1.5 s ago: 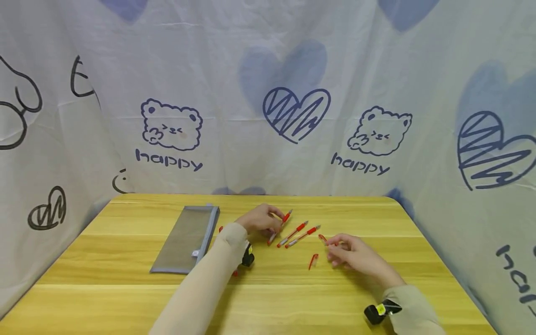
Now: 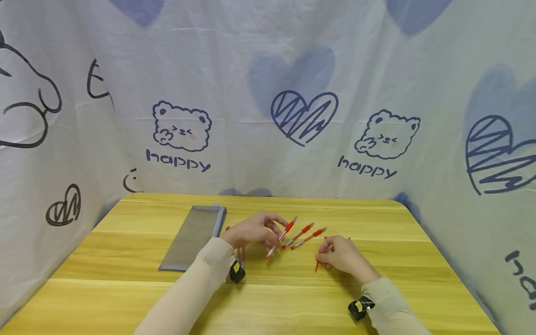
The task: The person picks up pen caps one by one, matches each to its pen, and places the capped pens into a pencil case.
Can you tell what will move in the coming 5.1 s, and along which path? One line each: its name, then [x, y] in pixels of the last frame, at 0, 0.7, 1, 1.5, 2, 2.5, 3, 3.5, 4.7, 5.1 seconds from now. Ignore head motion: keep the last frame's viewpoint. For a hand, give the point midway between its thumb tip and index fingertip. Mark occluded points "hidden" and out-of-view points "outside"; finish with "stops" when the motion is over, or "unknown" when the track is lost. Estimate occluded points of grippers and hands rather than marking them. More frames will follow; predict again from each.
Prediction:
red gel pen: [281, 237] [276, 245] [271, 250] [268, 254] [269, 256] [269, 261] [269, 264] [270, 264] stops
red pen cap: [318, 263] [318, 264] [318, 264] [318, 264] [315, 244] [309, 237] [306, 238] [303, 240] [294, 245] [292, 247]
left hand: [283, 231] [277, 240] [272, 244] [269, 249] [270, 249] [271, 253] [271, 255] [273, 257] [274, 257] [276, 261]
right hand: [314, 252] [314, 253] [314, 254] [313, 250] [314, 234] [314, 227] [310, 227] [307, 228] [293, 238] [292, 239]

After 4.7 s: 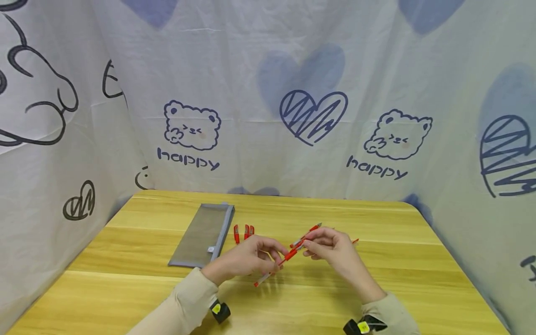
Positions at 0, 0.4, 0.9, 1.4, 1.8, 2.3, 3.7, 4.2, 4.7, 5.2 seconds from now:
red gel pen: [279, 265] [279, 267] [280, 270] [281, 274] [281, 274] [282, 274] [280, 272] [280, 273] [279, 274] [272, 257]
red pen cap: [301, 245] [300, 247] [299, 249] [298, 251] [297, 251] [297, 251] [297, 249] [296, 251] [293, 253] [279, 232]
left hand: [282, 256] [284, 261] [284, 262] [284, 264] [283, 265] [284, 264] [287, 263] [289, 265] [287, 258] [274, 238]

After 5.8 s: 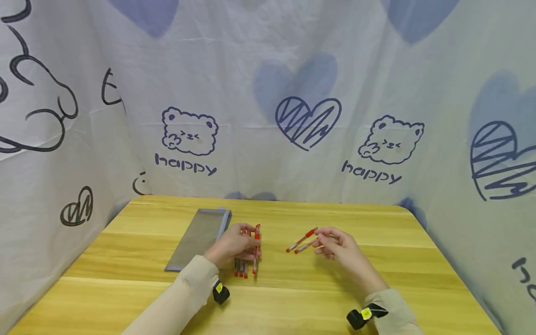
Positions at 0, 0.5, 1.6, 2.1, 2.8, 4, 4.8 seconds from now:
red gel pen: [256, 250] [255, 254] [268, 257] stops
red pen cap: [258, 231] [258, 235] [271, 237] [271, 237] hidden hidden hidden
left hand: [257, 233] [258, 234] [265, 233] [276, 231] [286, 230] [301, 228] [301, 234]
right hand: [313, 231] [320, 228] [328, 225] [337, 222] [346, 222] [354, 222] [355, 222]

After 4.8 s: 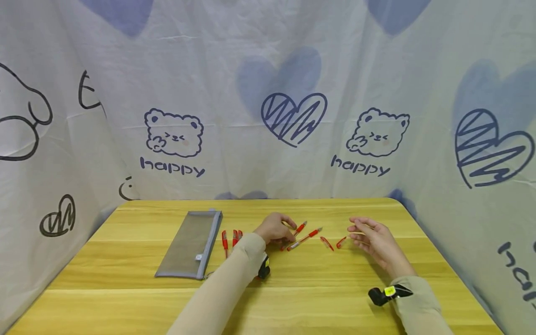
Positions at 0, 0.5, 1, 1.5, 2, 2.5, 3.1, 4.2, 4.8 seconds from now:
red gel pen: [293, 234] [296, 235] [290, 232] [288, 235] [287, 239] [284, 243] [278, 250] [269, 256] [270, 257]
left hand: [293, 231] [293, 232] [289, 226] [288, 228] [287, 230] [285, 234] [277, 243] [269, 246] [270, 248]
right hand: [345, 217] [345, 217] [344, 218] [343, 219] [343, 222] [337, 229] [331, 238] [330, 247] [339, 243]

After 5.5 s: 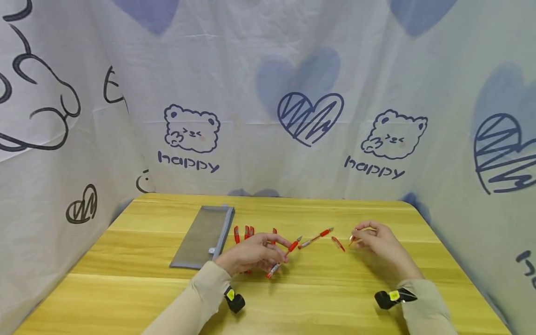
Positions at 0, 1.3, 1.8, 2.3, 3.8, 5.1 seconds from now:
red gel pen: [285, 256] [290, 262] [291, 264] [292, 263] [294, 265] [284, 250]
red pen cap: [353, 239] [334, 233] [325, 237] [316, 241] [308, 242] [292, 232]
left hand: [285, 248] [290, 252] [293, 255] [293, 254] [299, 254] [286, 244]
right hand: [347, 228] [332, 224] [323, 227] [315, 230] [307, 231] [307, 225]

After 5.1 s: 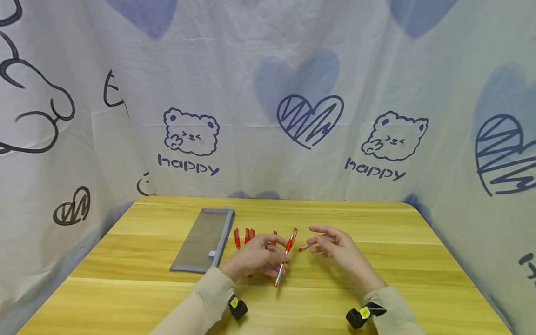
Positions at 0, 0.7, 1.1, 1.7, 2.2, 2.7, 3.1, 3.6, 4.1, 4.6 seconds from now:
red gel pen: [286, 258] [265, 255] [264, 261] [276, 253] stops
red pen cap: [293, 234] [269, 230] [267, 236] stops
left hand: [287, 247] [265, 239] [264, 238] [271, 234] [279, 232] [293, 234] [302, 233] [313, 234] [317, 239] [316, 238]
right hand: [308, 228] [320, 226] [330, 222] [337, 221] [344, 222] [346, 223] stops

